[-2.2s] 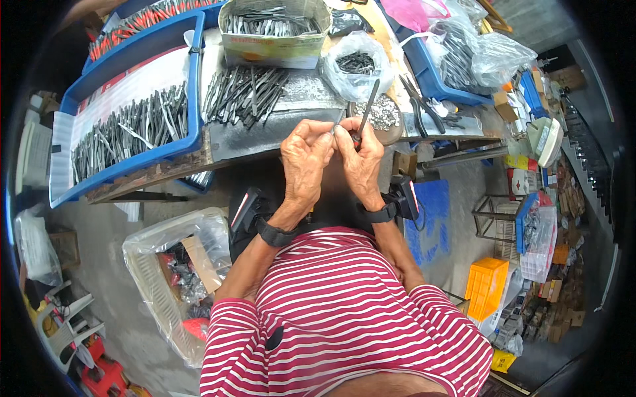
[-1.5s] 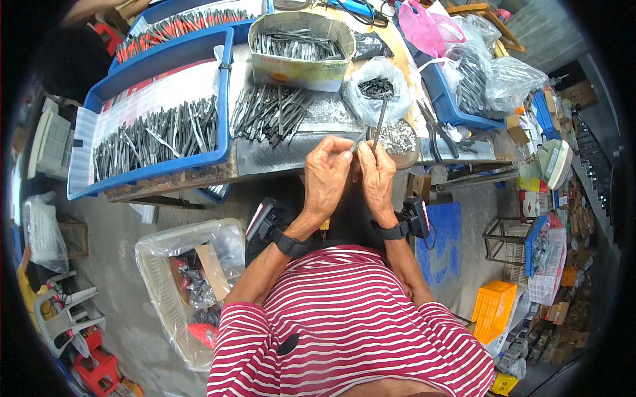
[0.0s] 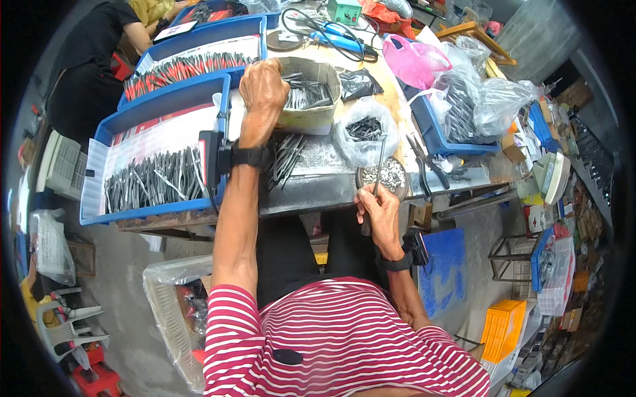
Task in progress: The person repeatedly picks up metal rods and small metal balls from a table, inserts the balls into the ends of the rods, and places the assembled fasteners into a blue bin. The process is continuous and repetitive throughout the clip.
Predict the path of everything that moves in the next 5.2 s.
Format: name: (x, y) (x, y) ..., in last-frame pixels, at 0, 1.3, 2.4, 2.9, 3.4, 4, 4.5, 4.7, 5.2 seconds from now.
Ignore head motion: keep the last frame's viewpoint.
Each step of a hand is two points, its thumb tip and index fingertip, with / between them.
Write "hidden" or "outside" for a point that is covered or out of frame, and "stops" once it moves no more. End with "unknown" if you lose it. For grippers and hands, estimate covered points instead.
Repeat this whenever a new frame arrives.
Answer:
hand tool with dark handle and thin metal shaft: (377, 183) (380, 187) (400, 190) (405, 210) (382, 189) (384, 185) (375, 199) (379, 198) (391, 186)
thin black rod: hidden hidden (364, 222) (366, 225) (358, 224) (356, 228) (354, 228) (353, 229) (359, 219)
left hand: (274, 74)/(277, 71) (281, 66)/(289, 63) (362, 216)/(360, 204) (365, 230)/(365, 220) (359, 230)/(360, 222) (356, 233)/(357, 225) (353, 234)/(355, 226) (352, 235)/(354, 227) (358, 225)/(359, 218)
right hand: (361, 191)/(359, 196) (367, 195)/(363, 198) (385, 199)/(376, 200) (388, 212)/(383, 206) (377, 203)/(384, 190) (376, 206)/(385, 194) (377, 206)/(382, 195) (379, 206)/(384, 198) (383, 202)/(388, 198)

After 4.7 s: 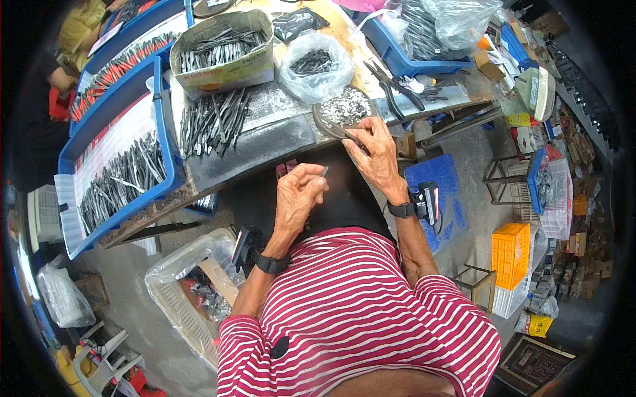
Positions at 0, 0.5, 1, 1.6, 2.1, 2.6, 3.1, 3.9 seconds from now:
hand tool with dark handle and thin metal shaft: (346, 133) (356, 118) (380, 121) (370, 114) (361, 116) stops
thin black rod: (324, 173) (326, 161) (327, 154) (327, 137) stops
left hand: (324, 180)/(325, 171) (326, 167)/(327, 160) (326, 159)/(326, 153) (326, 140)/(325, 135) (329, 144)/(330, 139) stops
right hand: (348, 142)/(352, 132) (352, 137)/(356, 132) (359, 126)/(362, 128) (346, 128)/(344, 123) (338, 135)/(337, 127) stops

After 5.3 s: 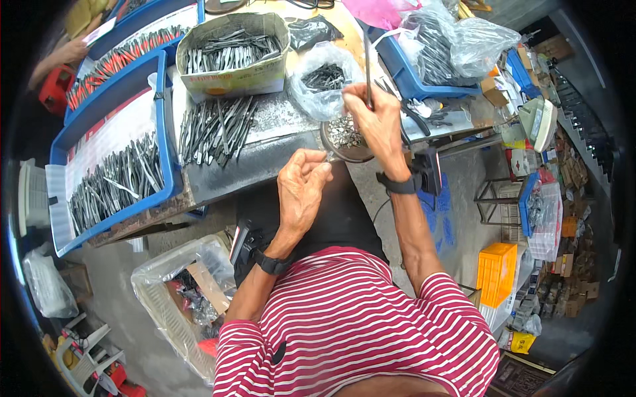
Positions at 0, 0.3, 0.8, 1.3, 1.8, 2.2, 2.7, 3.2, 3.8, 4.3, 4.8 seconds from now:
hand tool with dark handle and thin metal shaft: (369, 87) (322, 70) (318, 71) (345, 72) (351, 73) (342, 130) (359, 141) (374, 136) (371, 137) (369, 138) (372, 142)
thin black rod: (327, 159) (324, 160) (324, 161) (318, 156) (317, 150) (307, 142) (324, 154) (328, 160) (326, 164) (328, 164) (330, 169)
small black insert piece: hidden hidden hidden hidden hidden hidden (328, 149) (335, 152) (334, 155) (334, 156) (335, 162)
left hand: (328, 163)/(326, 157) (323, 166)/(322, 156) (322, 167)/(326, 161) (317, 159)/(319, 152) (317, 154)/(319, 146) (307, 147)/(307, 138) (321, 158)/(323, 149) (327, 168)/(325, 158) (327, 169)/(325, 160) (328, 169)/(327, 163) (329, 175)/(329, 171)
right hand: (350, 98)/(347, 98) (328, 84)/(325, 80) (324, 87)/(328, 85) (334, 81)/(336, 81) (339, 81)/(338, 83) (333, 151)/(330, 149) (336, 150)/(330, 153) (347, 136)/(343, 136) unknown

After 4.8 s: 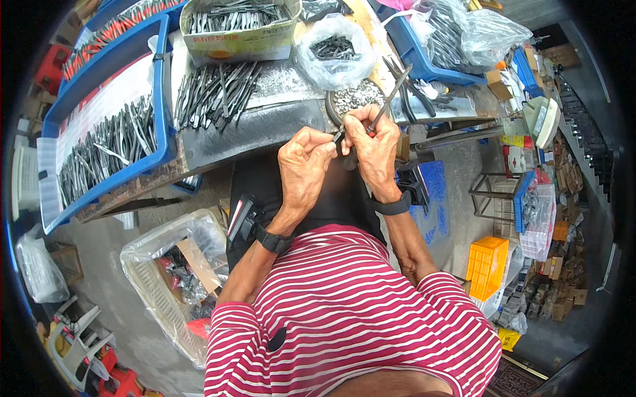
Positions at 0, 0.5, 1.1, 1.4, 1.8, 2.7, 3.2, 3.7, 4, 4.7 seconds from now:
hand tool with dark handle and thin metal shaft: (380, 115) (381, 111) (381, 100) (409, 72) (390, 66) (401, 84) (407, 118) (409, 124) (398, 128) (378, 124)
thin black rod: (334, 140) (330, 138) (310, 120) (302, 117) (302, 120) (304, 118) (317, 118) (329, 127) (332, 131) (335, 135)
small black insert piece: (340, 133) (339, 129) (318, 112) (312, 108) (312, 113) (313, 110) (321, 104) (335, 116) (338, 121) (342, 123)
left hand: (333, 145)/(333, 142) (331, 141)/(332, 130) (312, 124)/(310, 117) (303, 120)/(300, 116) (304, 123)/(299, 118) (305, 122)/(305, 115) (314, 123)/(314, 115) (328, 131)/(327, 125) (332, 135)/(330, 129) (333, 142)/(334, 133)
right hand: (346, 117)/(347, 121) (349, 110)/(351, 115) (372, 93)/(363, 84) (396, 66)/(384, 52) (362, 68)/(349, 54) (373, 77)/(361, 72) (390, 118)/(384, 110) (386, 133)/(385, 120) (380, 132)/(383, 117) (369, 135)/(373, 124)

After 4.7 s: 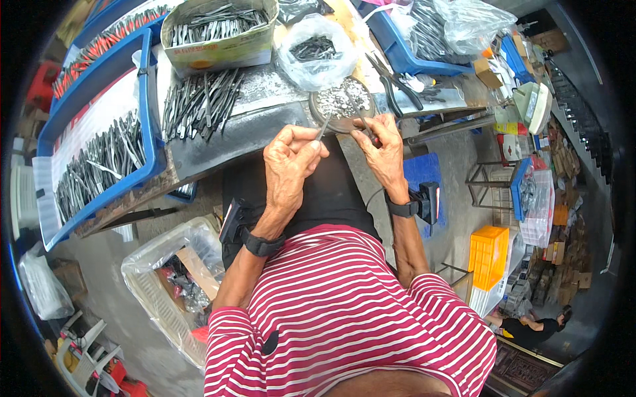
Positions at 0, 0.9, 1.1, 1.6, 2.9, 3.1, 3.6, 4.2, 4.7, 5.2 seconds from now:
hand tool with dark handle and thin metal shaft: (364, 121) (375, 123) (368, 120) (363, 124) (346, 117) (344, 119) (331, 117) (318, 114) (330, 114) (337, 114)
thin black rod: (320, 136) (315, 136) (315, 136) (314, 137) (302, 128) (301, 129) (300, 127) (294, 129) hidden hidden
small black insert piece: (326, 123) (322, 121) (321, 122) (321, 124) (307, 114) (307, 116) (305, 114) hidden hidden hidden
left hand: (319, 143)/(318, 134) (315, 144)/(315, 133) (314, 142)/(314, 133) (313, 144)/(313, 135) (302, 133)/(300, 123) (297, 137)/(298, 129) (297, 142)/(298, 134) (290, 134)/(291, 126) (224, 89)/(227, 82) (212, 61)/(214, 53)
right hand: (356, 133)/(359, 122) (338, 133)/(341, 128) (327, 139)/(330, 132) (321, 139)/(325, 133) (310, 122)/(315, 110) (311, 122)/(312, 109) (305, 126)/(306, 128) (301, 116)/(298, 134) (312, 115)/(307, 131) (318, 118)/(314, 134)

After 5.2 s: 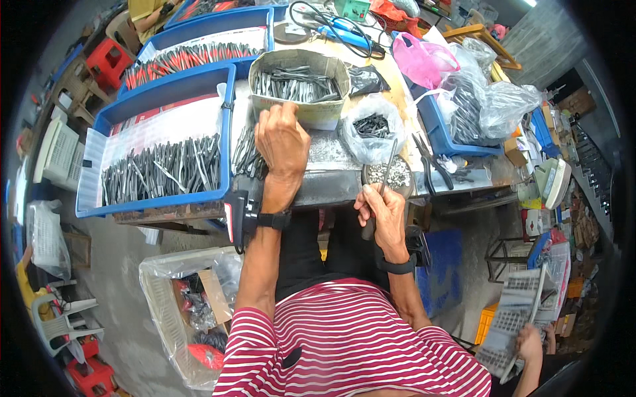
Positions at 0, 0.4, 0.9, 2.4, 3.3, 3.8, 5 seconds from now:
hand tool with dark handle and thin metal shaft: (384, 187) (390, 187) (407, 186) (378, 124) (413, 135) (394, 178) (394, 193)
thin black rod: hidden hidden hidden hidden (348, 156) (353, 182) (359, 214)
left hand: (290, 117)/(293, 111) (290, 71)/(293, 63) (290, 75)/(293, 70) (303, 74)/(309, 69) (356, 154)/(356, 143) (359, 184)/(359, 173) (358, 217)/(360, 214)
right hand: (368, 188)/(362, 200) (377, 188)/(368, 199) (395, 183)/(387, 196) (384, 137)/(384, 130) (392, 134)/(392, 134) (366, 193)/(370, 186) (376, 192)/(372, 193)

